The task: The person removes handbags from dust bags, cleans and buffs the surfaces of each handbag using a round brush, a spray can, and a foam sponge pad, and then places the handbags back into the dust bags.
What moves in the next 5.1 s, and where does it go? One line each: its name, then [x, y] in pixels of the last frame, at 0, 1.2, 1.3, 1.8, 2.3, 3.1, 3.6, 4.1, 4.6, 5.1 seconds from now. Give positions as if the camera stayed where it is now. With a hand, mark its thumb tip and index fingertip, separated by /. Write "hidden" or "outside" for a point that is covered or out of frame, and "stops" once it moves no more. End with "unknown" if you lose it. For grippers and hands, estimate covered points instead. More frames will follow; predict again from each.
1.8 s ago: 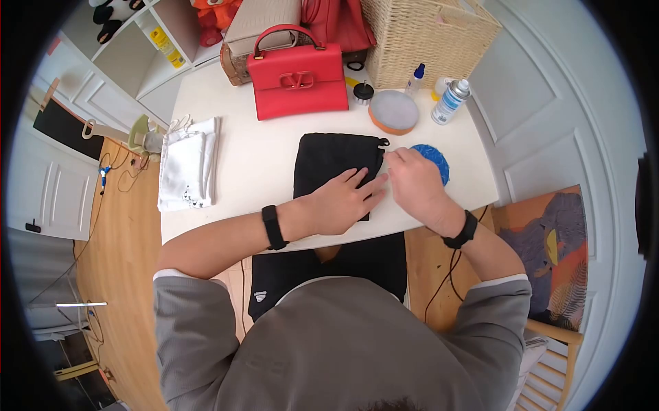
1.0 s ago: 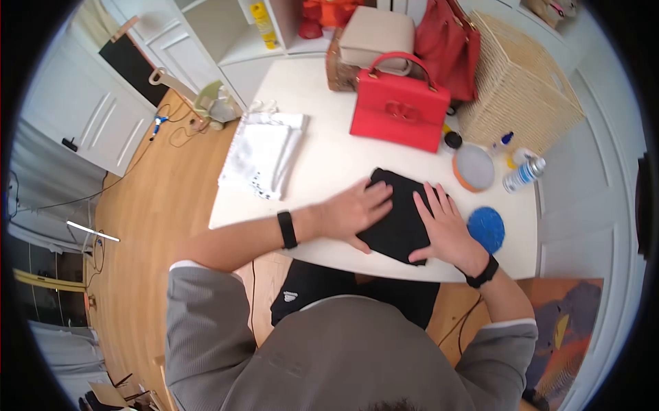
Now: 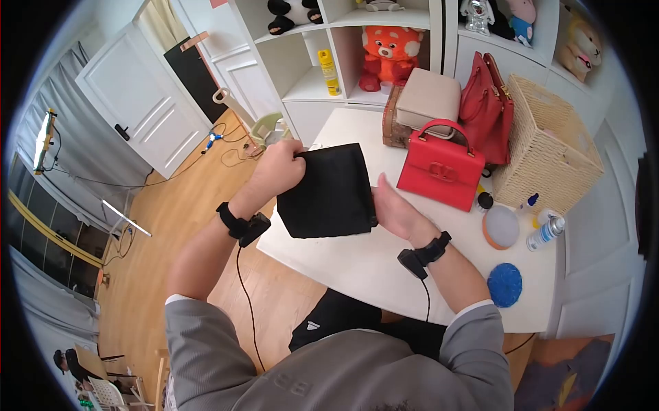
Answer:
red top-handle flap handbag: [441, 173] [441, 173] [441, 173] [441, 173] [441, 173] [441, 173] [441, 173] [439, 172] [425, 195] [422, 187]
left hand: [296, 159]/[300, 157] [340, 200]/[343, 183] [373, 199]/[378, 188] [413, 234]/[405, 230] [408, 236]/[402, 234] [410, 230]/[409, 228] [411, 227]/[409, 226] [424, 148]/[413, 125] [408, 181]/[404, 165] [407, 163]/[407, 144]
right hand: [364, 184]/[347, 187] [433, 227]/[438, 227] [442, 228]/[446, 230] [443, 231]/[444, 233] [436, 236]/[441, 234] [435, 238]/[441, 233] [437, 238]/[441, 235] [439, 238]/[440, 233] [450, 241]/[448, 241] [445, 227]/[450, 227]

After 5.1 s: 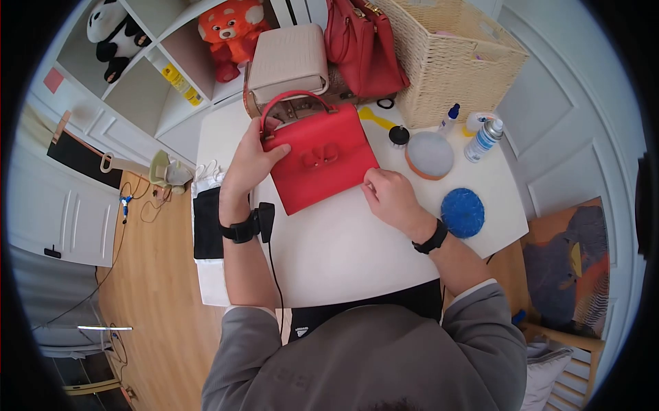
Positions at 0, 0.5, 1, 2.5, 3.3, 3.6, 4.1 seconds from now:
red top-handle flap handbag: [319, 158] [323, 164] [333, 174] [338, 177] [334, 180] [341, 189] [334, 184]
round black brush with white bristles: [398, 137] [398, 137] [398, 137] [395, 131] [375, 186] [382, 162] [370, 195]
left hand: [287, 146]/[277, 124] [293, 137]/[285, 132] [305, 150]/[309, 143] [307, 148]/[304, 142] [300, 116]/[309, 139] [324, 130]/[317, 150] [300, 161]/[313, 130]
right hand: [366, 189]/[371, 186] [367, 182]/[377, 168] [375, 171]/[383, 162] [395, 138]/[397, 128] [380, 199]/[373, 180] [385, 183]/[387, 156] [377, 209]/[373, 193]

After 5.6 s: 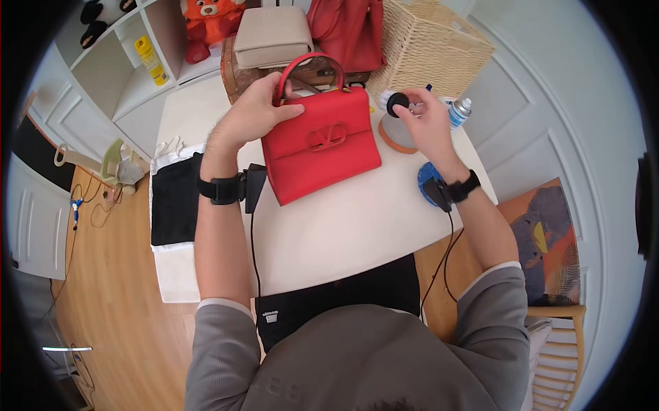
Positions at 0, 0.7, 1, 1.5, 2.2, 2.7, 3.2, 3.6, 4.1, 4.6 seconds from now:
red top-handle flap handbag: [321, 144] [319, 138] [321, 138] [316, 136] [315, 139] [316, 138] [303, 141] [315, 136] [316, 136] [316, 121]
round black brush with white bristles: [395, 104] [367, 115] stops
blue and white spray can: [457, 114] [457, 114] [460, 119] [456, 122] [374, 132] [403, 177] [338, 128] [377, 130] [411, 175] [343, 151]
left hand: [301, 108]/[289, 97] [297, 116]/[295, 95] [302, 112]/[303, 99] [301, 94]/[299, 100] [304, 91]/[301, 97] [307, 101]/[298, 99] [297, 85]/[299, 98] [302, 86]/[297, 98] [305, 95]/[297, 99] [301, 94]/[296, 96]
right hand: [395, 109]/[400, 93] [426, 97]/[443, 78] [448, 118]/[466, 96] [437, 103]/[455, 71] [359, 124]/[354, 114] [381, 167]/[371, 164] [318, 134]/[312, 118] [357, 123]/[355, 112] [373, 175]/[365, 166] [308, 161]/[304, 146]

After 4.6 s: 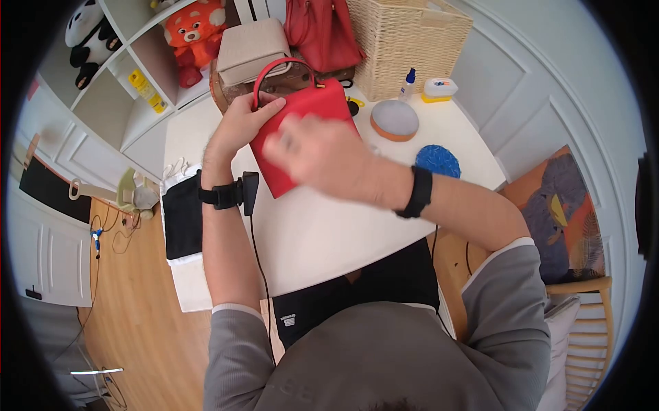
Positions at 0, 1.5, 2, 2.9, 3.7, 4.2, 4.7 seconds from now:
red top-handle flap handbag: [301, 123] [309, 163] [305, 142] [280, 133] [283, 126] [283, 132] [289, 131]
blue and white spray can: [309, 145] [382, 184] [333, 180] [349, 168] [276, 159] [355, 131] [335, 208]
left hand: [281, 100]/[279, 103] [288, 128]/[262, 105] [286, 160]/[295, 118] [249, 106]/[248, 97] [251, 100]/[253, 95] [253, 101]/[253, 97] [257, 100]/[257, 96]
right hand: [291, 161]/[283, 148] [380, 184]/[356, 166] [317, 192]/[294, 182] [325, 179]/[315, 170] [263, 165]/[255, 138] [335, 126]/[338, 101] [323, 202]/[313, 190]

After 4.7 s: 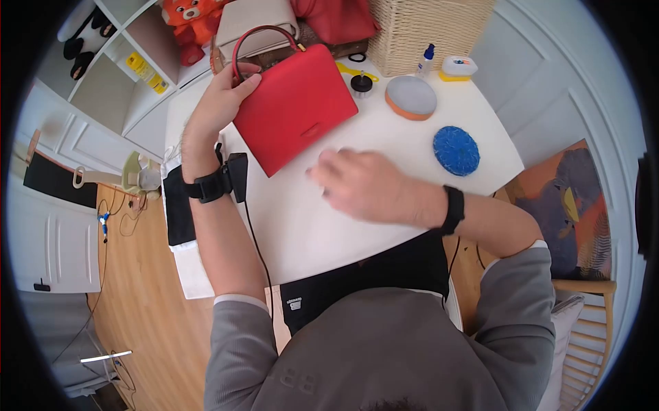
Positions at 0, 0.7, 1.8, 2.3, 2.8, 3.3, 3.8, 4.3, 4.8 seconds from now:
round black brush with white bristles: [361, 85] [361, 85] [361, 85] [359, 52] [274, 63] [259, 88] [335, 20] [316, 48] [272, 67]
blue and white spray can: [345, 192] [452, 70] [464, 79] stops
left hand: [259, 75]/[259, 71] [265, 79]/[264, 71] [280, 102]/[273, 89] [257, 67]/[258, 85] [241, 62]/[262, 64] [246, 51]/[263, 69] [251, 56]/[263, 71] [244, 56]/[263, 59] [235, 57]/[255, 66]
right hand: [332, 186]/[321, 173] [446, 50]/[463, 32] [373, 84]/[365, 61] [356, 63]/[351, 46] [278, 77]/[272, 49] [262, 103]/[262, 75] [331, 30]/[343, 10] [315, 60]/[321, 40] [278, 83]/[280, 61]

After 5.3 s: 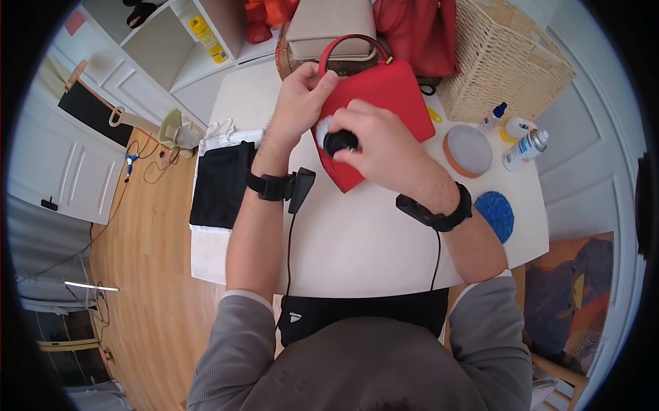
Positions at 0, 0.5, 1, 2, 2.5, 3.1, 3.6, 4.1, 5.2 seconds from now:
red top-handle flap handbag: [373, 115] [344, 132] [352, 132] [356, 121] [353, 127] [355, 121] [350, 120] [359, 123] [357, 140]
round black brush with white bristles: [336, 139] [362, 94] [371, 104] [322, 164] [397, 142] [340, 179] [352, 128] [405, 74] [416, 163]
left hand: [335, 70]/[336, 77] [332, 81]/[323, 80] [341, 97]/[325, 87] [330, 87]/[321, 81] [344, 106]/[322, 83] [340, 99]/[321, 81] [313, 60]/[324, 77] [314, 58]/[330, 76] [333, 101]/[317, 72]
right hand: [342, 150]/[340, 128] [359, 110]/[368, 87] [377, 122]/[382, 101] [330, 180]/[322, 159] [399, 152]/[407, 137] [343, 197]/[340, 176] [348, 145]/[358, 126] [407, 84]/[421, 69] [421, 175]/[407, 149]

